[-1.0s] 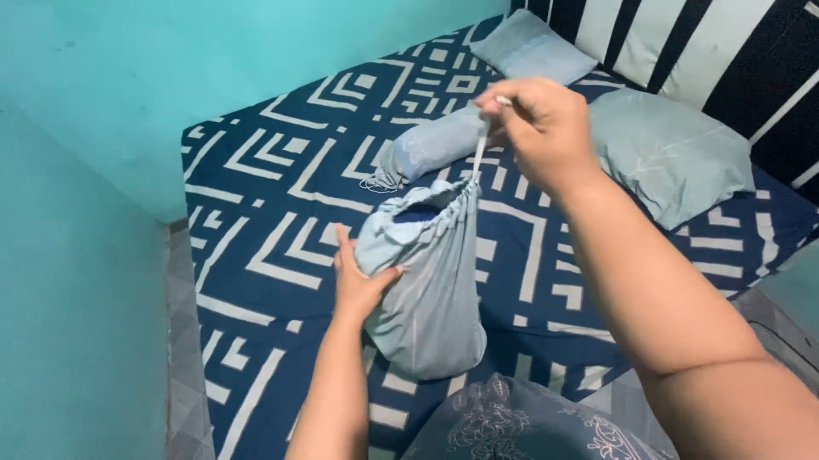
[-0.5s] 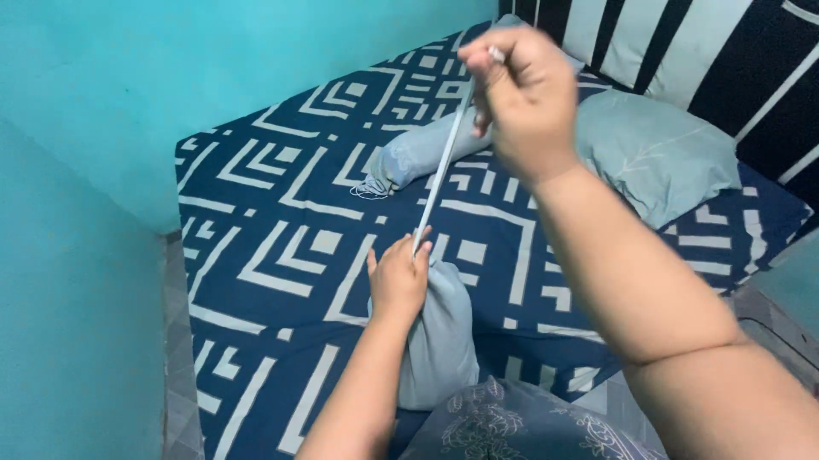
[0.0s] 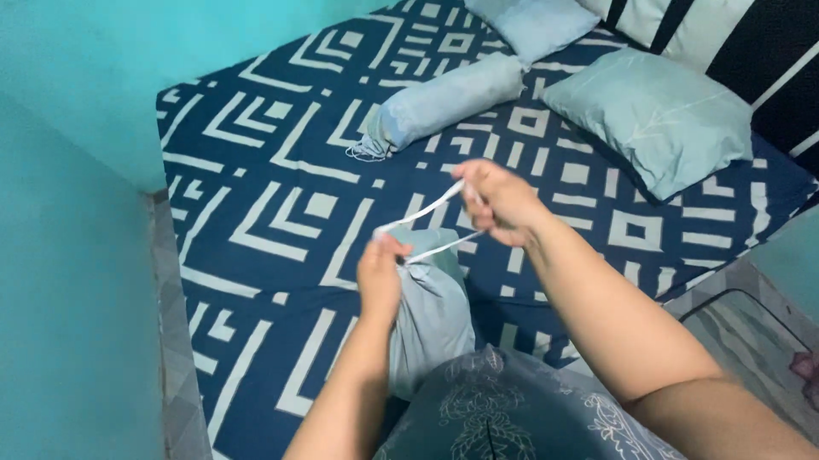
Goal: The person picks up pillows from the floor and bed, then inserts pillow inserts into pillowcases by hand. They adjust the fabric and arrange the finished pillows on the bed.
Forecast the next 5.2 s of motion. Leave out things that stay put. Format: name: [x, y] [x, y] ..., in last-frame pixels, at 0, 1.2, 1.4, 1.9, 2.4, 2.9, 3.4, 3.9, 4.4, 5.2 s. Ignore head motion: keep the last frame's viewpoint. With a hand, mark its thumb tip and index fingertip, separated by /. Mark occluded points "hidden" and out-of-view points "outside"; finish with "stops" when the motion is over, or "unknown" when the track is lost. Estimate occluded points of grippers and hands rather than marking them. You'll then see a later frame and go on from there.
long bolster pillow in pale blue-green drawstring cover: [430, 313] [419, 313] [420, 315] [421, 316] [420, 314] [421, 312] [424, 309] [424, 310] [421, 92] [517, 130]
left hand: [383, 236]/[397, 243] [411, 267]/[397, 256] [419, 271]/[404, 259] [411, 275]/[403, 264] [420, 268]/[412, 263] [401, 268]/[397, 271] [378, 264]/[388, 275] [399, 245]/[412, 244] [354, 295]/[393, 316] [407, 207]/[405, 206]
right hand: [470, 174]/[460, 180] [435, 265]/[431, 259] [426, 268]/[425, 265] [427, 275]/[425, 282] [428, 259]/[423, 266] [443, 253]/[435, 256] [463, 255]/[463, 236] [417, 320]/[406, 299] outside [663, 84]/[646, 77]

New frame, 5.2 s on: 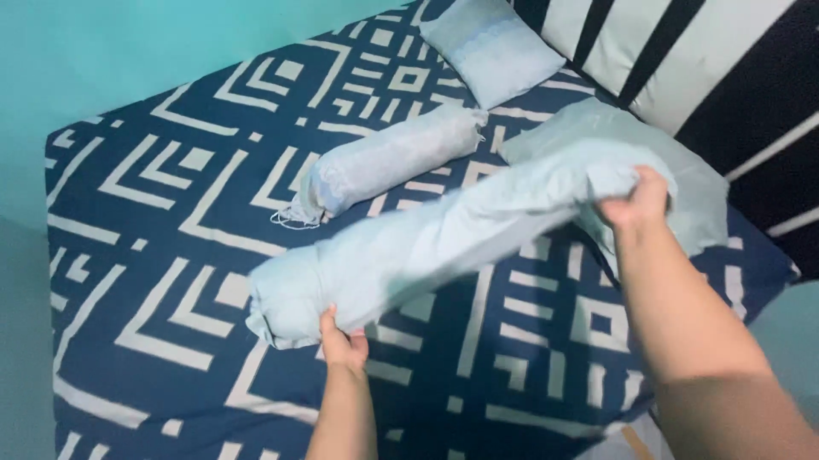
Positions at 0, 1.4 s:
long bolster pillow in pale blue-green drawstring cover: [454, 233] [485, 275]
left hand: [330, 305]/[333, 295] [594, 416]/[601, 411]
right hand: [633, 162]/[614, 147] outside

